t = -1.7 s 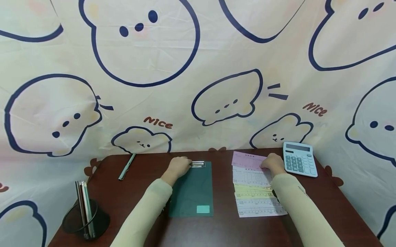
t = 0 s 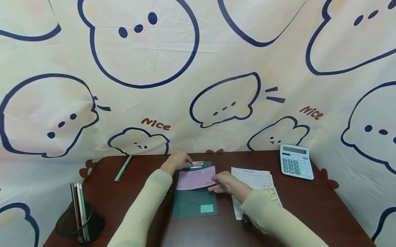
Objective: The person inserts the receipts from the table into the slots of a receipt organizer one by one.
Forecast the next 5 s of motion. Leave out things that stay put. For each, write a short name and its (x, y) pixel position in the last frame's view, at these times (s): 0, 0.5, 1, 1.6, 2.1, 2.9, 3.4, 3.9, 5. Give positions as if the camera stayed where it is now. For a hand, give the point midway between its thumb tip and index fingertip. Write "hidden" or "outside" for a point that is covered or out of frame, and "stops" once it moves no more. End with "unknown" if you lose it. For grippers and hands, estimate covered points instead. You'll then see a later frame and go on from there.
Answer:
pink receipt: (196, 179) (196, 177) (197, 174) (198, 173) (199, 170) (203, 169) (202, 170) (202, 172) (210, 178)
right hand: (208, 178) (207, 177) (205, 174) (205, 177) (208, 171) (210, 169) (212, 169) (213, 164) (261, 175)

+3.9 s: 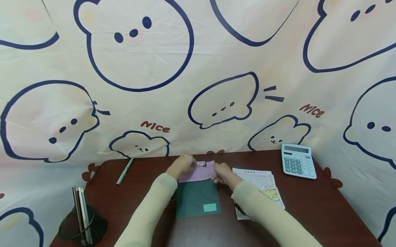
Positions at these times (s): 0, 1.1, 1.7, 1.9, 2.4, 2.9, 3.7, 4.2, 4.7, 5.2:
white receipt: (254, 178) (254, 178) (254, 178) (255, 179) (257, 177) (259, 182) (216, 174) (201, 180) stops
right hand: (214, 165) (262, 175) (267, 175) (268, 173) (268, 169) (265, 174) (228, 167) (213, 175) stops

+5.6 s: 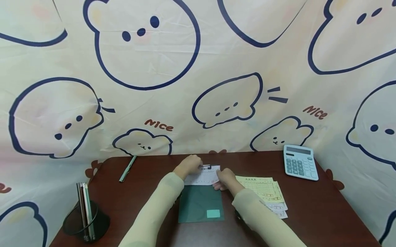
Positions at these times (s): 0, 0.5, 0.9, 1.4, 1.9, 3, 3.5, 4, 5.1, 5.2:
white receipt: (202, 176) (201, 176) (201, 176) (201, 176) (213, 166) stops
yellow receipt: (257, 187) (257, 187) (257, 187) (257, 187) (257, 187) (254, 187) (254, 185) (254, 180) (204, 183) (202, 183)
right hand: (216, 174) (216, 172) (215, 173) (214, 174) (227, 163) (268, 184) (267, 184) (268, 175) (215, 174) (213, 173)

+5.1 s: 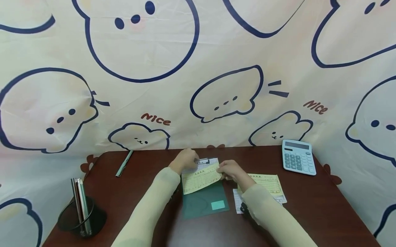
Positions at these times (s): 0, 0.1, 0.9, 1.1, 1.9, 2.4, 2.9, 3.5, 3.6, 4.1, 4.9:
yellow receipt: (202, 179) (201, 179) (199, 176) (199, 175) (200, 174) (200, 173) stops

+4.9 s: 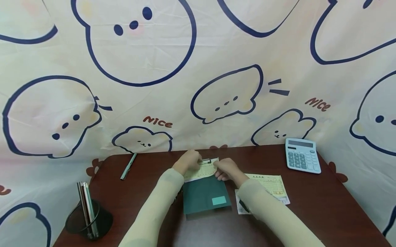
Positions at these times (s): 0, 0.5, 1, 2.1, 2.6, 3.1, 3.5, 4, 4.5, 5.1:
right hand: (211, 167) (207, 170) (207, 176) (211, 173) (215, 167) (213, 171) (212, 173) (213, 171) (215, 172) (216, 172)

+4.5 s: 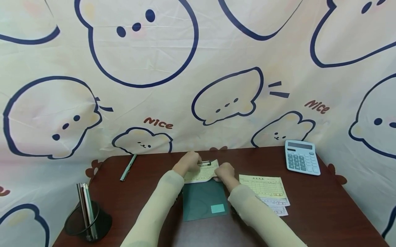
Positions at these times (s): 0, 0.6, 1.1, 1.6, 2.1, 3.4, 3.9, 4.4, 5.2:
yellow receipt: (262, 187) (262, 187) (262, 187) (262, 186) (265, 181) (203, 176) stops
right hand: (215, 173) (216, 173) (262, 168) (276, 182) (276, 173) (217, 167) (216, 167) (215, 171) (216, 174)

